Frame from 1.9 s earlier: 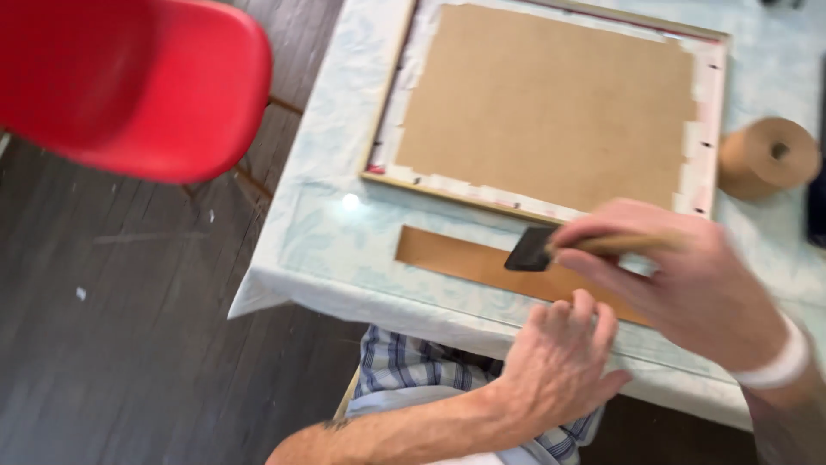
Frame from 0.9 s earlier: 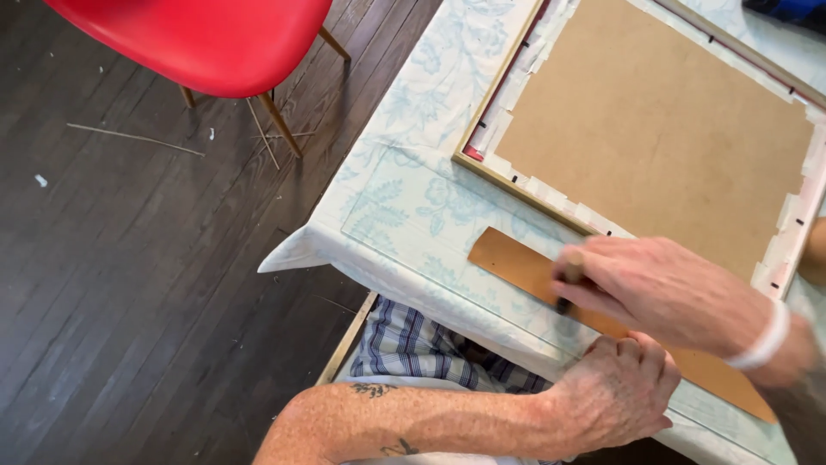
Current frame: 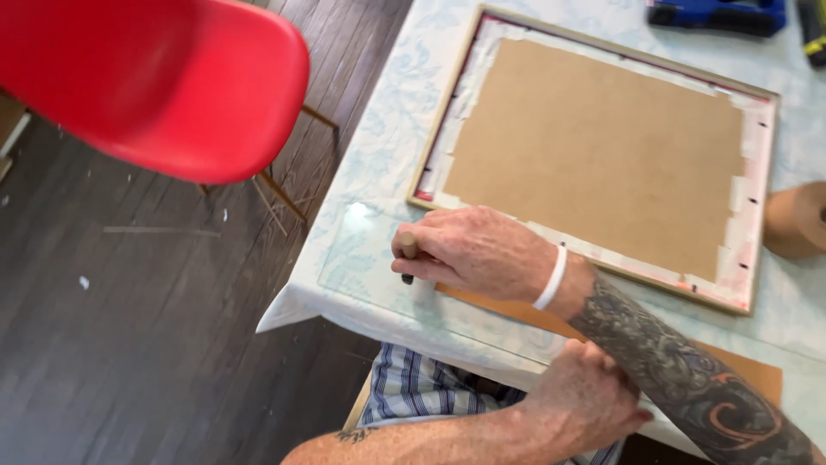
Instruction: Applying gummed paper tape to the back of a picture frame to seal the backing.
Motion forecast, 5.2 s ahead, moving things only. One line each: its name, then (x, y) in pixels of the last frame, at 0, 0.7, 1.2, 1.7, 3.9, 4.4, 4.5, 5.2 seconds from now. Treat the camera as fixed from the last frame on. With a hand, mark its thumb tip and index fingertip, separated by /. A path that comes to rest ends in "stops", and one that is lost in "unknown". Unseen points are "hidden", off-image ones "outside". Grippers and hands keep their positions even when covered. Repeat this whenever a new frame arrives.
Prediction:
foam brush with wooden handle: (408, 256) outside outside stops
strip of brown gummed paper tape: (604, 338) (606, 322) (599, 320) (608, 324) (601, 270) (565, 245) stops
left hand: (649, 419)/(618, 391) (616, 340)/(638, 327) (621, 343)/(631, 322) (629, 342)/(640, 327) (430, 204)/(434, 161) (426, 192)/(429, 153) stops
right hand: (405, 270)/(426, 263) outside outside outside (755, 329)/(768, 318) (732, 303)/(760, 315) (732, 302)/(736, 309) (726, 309)/(736, 313)

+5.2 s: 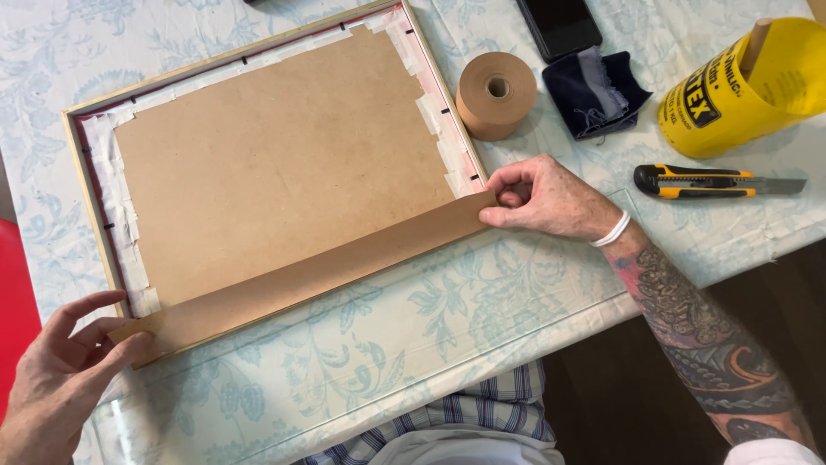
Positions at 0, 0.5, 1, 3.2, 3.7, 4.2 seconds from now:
strip of brown gummed paper tape: (314, 276) (315, 276) (300, 283) (319, 298) (332, 289) (397, 251)
left hand: (143, 335)/(126, 294) (145, 334)/(128, 293) (136, 340)/(117, 295) (161, 367)/(139, 312) (162, 371)/(137, 314) (165, 364)/(136, 363)
right hand: (481, 217)/(490, 214) (486, 220)/(485, 209) (509, 202)/(520, 184) unknown

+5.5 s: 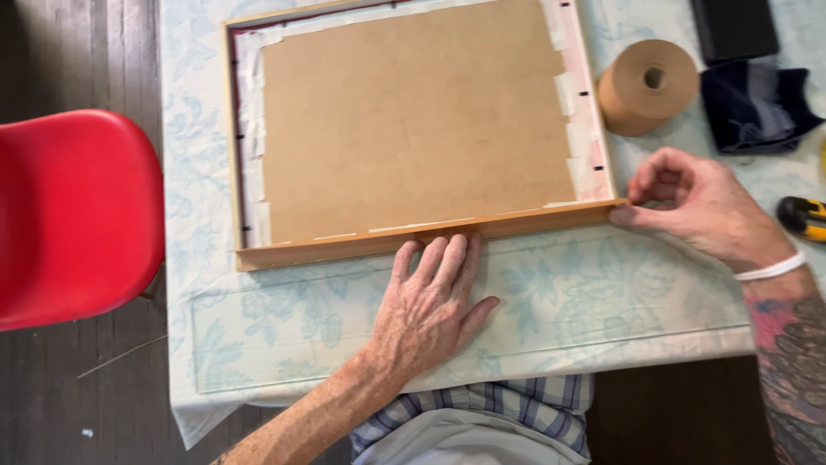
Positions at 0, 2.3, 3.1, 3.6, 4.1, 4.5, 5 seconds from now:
strip of brown gummed paper tape: (435, 234) (388, 239) (388, 239) (388, 239) (355, 240) (352, 239) (347, 243)
left hand: (496, 301)/(473, 236) (451, 411)/(465, 370) unknown

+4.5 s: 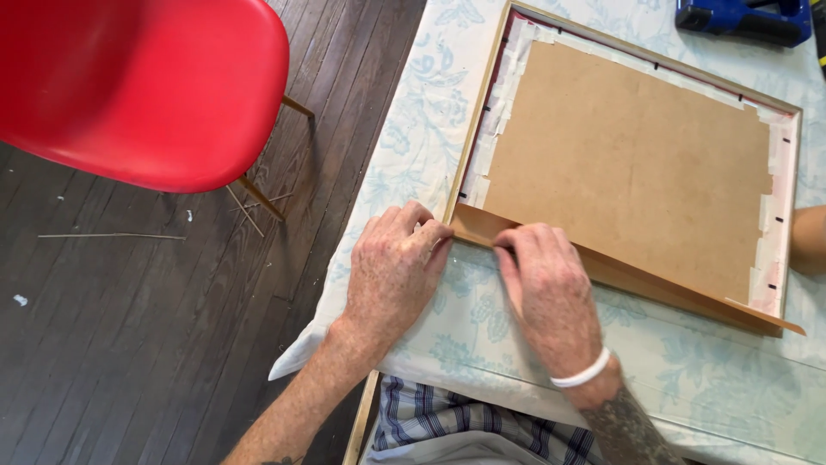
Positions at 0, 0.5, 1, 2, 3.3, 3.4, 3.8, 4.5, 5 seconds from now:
strip of brown gummed paper tape: (617, 273) (620, 276) (633, 277) (637, 281) (635, 277) (637, 276) (645, 277) (635, 277) (632, 275)
left hand: (441, 245)/(447, 238) (440, 242)/(444, 224) (441, 242)/(449, 225) (461, 239)/(454, 243) (461, 232)/(451, 238) (459, 237)/(453, 239) (464, 242)/(459, 238) (452, 243)/(444, 235) (468, 240)/(463, 239)
right hand: (500, 256)/(498, 249) (462, 243)/(461, 240) (461, 243)/(463, 238) (725, 332)/(737, 324) (517, 262)/(517, 259) (495, 255)/(494, 251) (540, 271)/(543, 264) (761, 346)/(771, 333) (667, 315)/(666, 304)

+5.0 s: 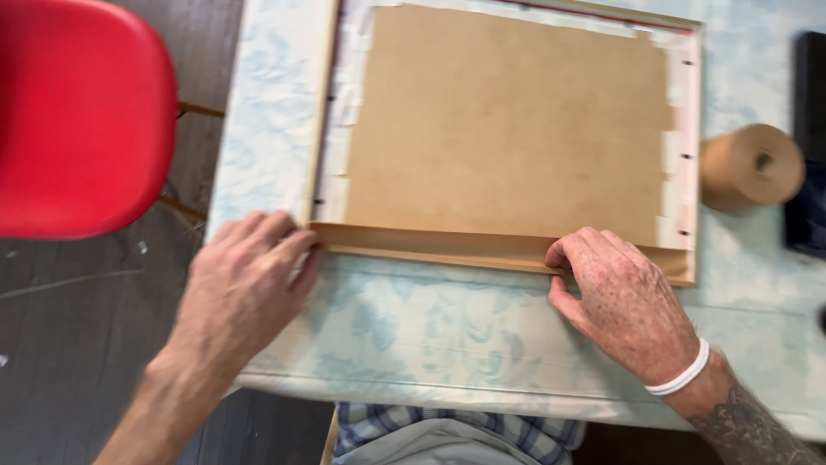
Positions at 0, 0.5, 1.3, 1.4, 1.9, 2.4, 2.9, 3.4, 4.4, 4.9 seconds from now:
left hand: (318, 245)/(314, 245) (312, 244)/(299, 255) (313, 254)/(315, 233) (312, 258)/(313, 232) (298, 256)/(296, 238) (302, 255)/(299, 249) (307, 249)/(304, 249) (324, 258)/(309, 253) (279, 260)/(290, 227) (415, 317)/(397, 262)
right hand: (563, 280)/(559, 268) (385, 255)/(385, 249) (451, 266)/(449, 259) (507, 273)/(507, 265) (675, 294)/(686, 286) (625, 285)/(631, 274) (496, 267)/(492, 260) (354, 272)/(342, 238) (802, 212)/(821, 197) (799, 237)/(797, 212)

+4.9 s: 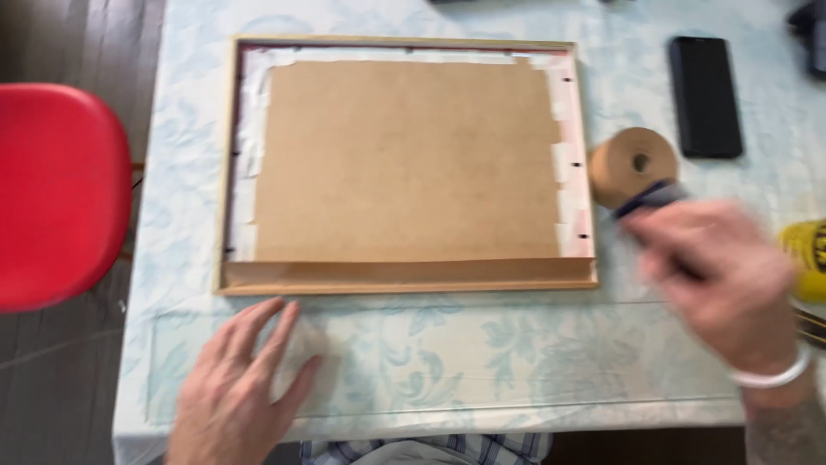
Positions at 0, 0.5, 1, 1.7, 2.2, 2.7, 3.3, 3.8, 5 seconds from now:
dark navy cloth: (661, 217) (436, 249) (430, 225) (258, 221) (240, 215) (238, 215) (318, 217) (540, 225) (616, 227)
left hand: (320, 354)/(294, 304) (346, 350)/(301, 295) (339, 346)/(294, 292) (355, 358)/(297, 294) (351, 349)/(299, 295) (354, 346)/(296, 295) (351, 342)/(302, 292) (355, 333)/(311, 289) (339, 336)/(309, 296)
right hand: (647, 238)/(637, 215) (434, 279)/(406, 272) (433, 269)/(402, 271) (247, 277)/(226, 276) (221, 275)/(203, 278) (228, 264)/(212, 260) (299, 274)/(289, 275) (526, 266)/(507, 277) (587, 275)/(572, 269)

